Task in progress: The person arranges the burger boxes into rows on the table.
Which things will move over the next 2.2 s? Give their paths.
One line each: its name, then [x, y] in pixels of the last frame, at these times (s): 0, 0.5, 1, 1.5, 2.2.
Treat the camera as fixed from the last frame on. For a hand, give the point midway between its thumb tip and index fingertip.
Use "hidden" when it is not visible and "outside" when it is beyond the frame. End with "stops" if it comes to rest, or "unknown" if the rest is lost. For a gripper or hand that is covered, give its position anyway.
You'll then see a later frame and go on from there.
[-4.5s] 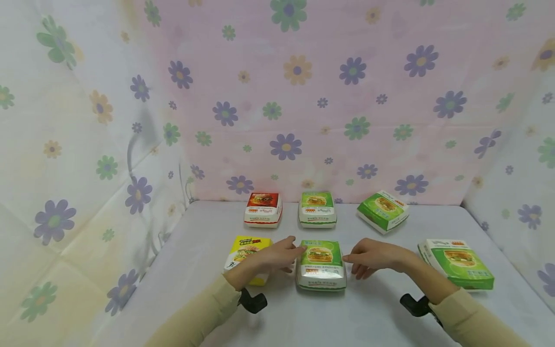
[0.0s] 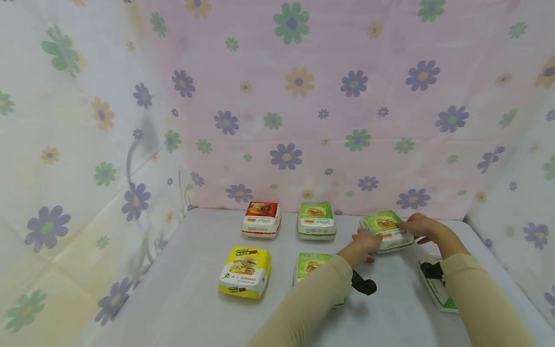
green and white burger box: [387, 230] [387, 229] [380, 222] stops

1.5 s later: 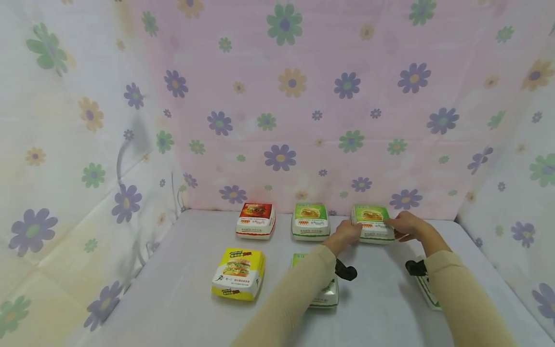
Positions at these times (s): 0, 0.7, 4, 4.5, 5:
left hand: [355, 226] [357, 227] [401, 269] [398, 267] unknown
right hand: [384, 225] [396, 227] [443, 267] [442, 266] unknown

